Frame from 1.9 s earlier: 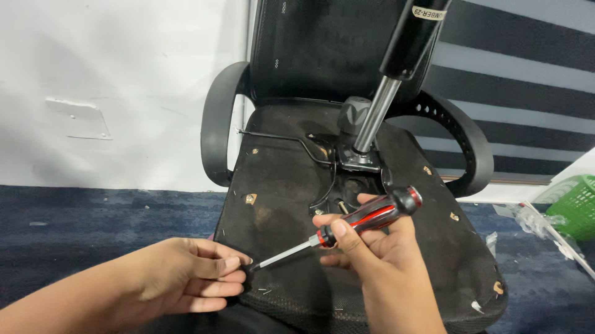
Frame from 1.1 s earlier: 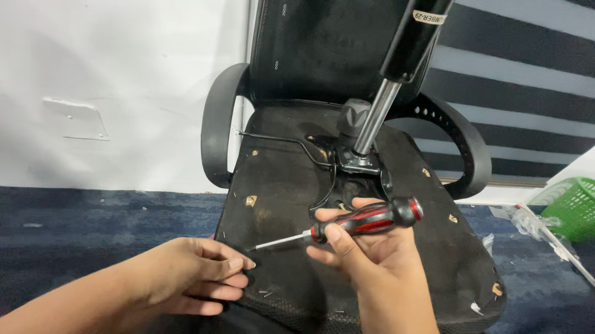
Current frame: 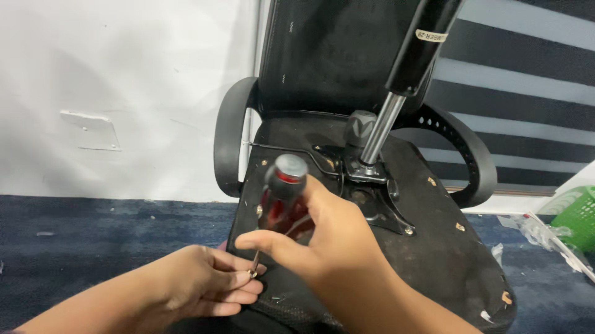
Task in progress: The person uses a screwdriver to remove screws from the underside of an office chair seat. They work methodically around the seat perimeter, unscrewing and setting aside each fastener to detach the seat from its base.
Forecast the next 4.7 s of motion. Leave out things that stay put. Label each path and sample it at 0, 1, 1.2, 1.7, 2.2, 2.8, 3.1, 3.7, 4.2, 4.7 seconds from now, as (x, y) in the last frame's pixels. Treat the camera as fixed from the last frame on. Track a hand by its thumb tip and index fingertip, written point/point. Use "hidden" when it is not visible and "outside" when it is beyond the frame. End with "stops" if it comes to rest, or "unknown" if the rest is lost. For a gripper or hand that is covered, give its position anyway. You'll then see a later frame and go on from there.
red and black screwdriver: (273, 212) (257, 206) (265, 206) (261, 208) (264, 199) (275, 195) (265, 198) (243, 192) (245, 193) (250, 190)
small metal screw: (253, 274) hidden hidden hidden (237, 278) (244, 271) (245, 273) (252, 281) stops
left hand: (252, 271)/(260, 275) (263, 282)/(253, 271) (260, 278)/(257, 260) (251, 282)/(249, 266) (303, 215)/(279, 191) (296, 202)/(279, 190) (289, 204)/(270, 180) (260, 200)/(251, 188) (261, 199)/(242, 201) (265, 201)/(244, 199)
right hand: (251, 245)/(267, 211) (264, 180)/(256, 136) (256, 169)/(261, 142) (276, 165)/(271, 144) (286, 163)/(269, 128) (303, 167)/(291, 133) (285, 174)/(276, 139) (417, 231)/(350, 184) (348, 189)/(310, 153) (339, 193)/(306, 165)

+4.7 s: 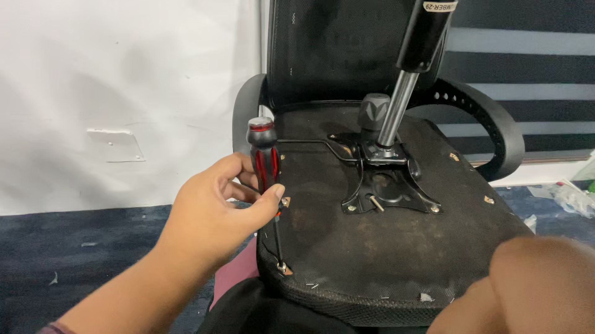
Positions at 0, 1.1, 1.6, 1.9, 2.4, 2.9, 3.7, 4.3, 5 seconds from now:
red and black screwdriver: (269, 184) (268, 191) (273, 193) (269, 195) (272, 193) (288, 199) (296, 199) stops
left hand: (283, 193)/(264, 193) (275, 209)/(272, 199) (278, 272)/(271, 263) (282, 271)/(277, 265) (288, 268)/(283, 266) (293, 275)/(290, 266) (288, 273)/(282, 263) (281, 268)/(279, 251) (244, 216)/(242, 204)
right hand: (354, 174)/(319, 152) (261, 153)/(235, 129) (263, 153)/(251, 126) (261, 156)/(255, 139) (276, 165)/(271, 146) (284, 157)/(284, 144) (295, 156)/(295, 146) (316, 149)/(298, 129) (317, 154)/(305, 136)

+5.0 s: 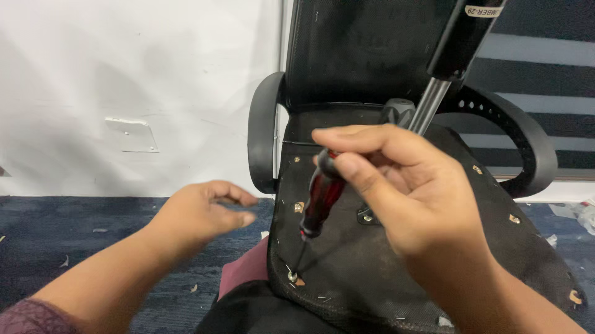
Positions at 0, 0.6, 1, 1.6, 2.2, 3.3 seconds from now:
left hand: (258, 221)/(256, 207) (306, 189)/(315, 163) (254, 222)/(275, 207) (260, 265)/(264, 230) (268, 280)/(288, 247) (271, 281)/(289, 247)
right hand: (346, 166)/(333, 145) (338, 167)/(329, 144) (344, 168)/(334, 149) (345, 169)/(340, 148) (346, 168)/(336, 148) (347, 183)/(351, 163)

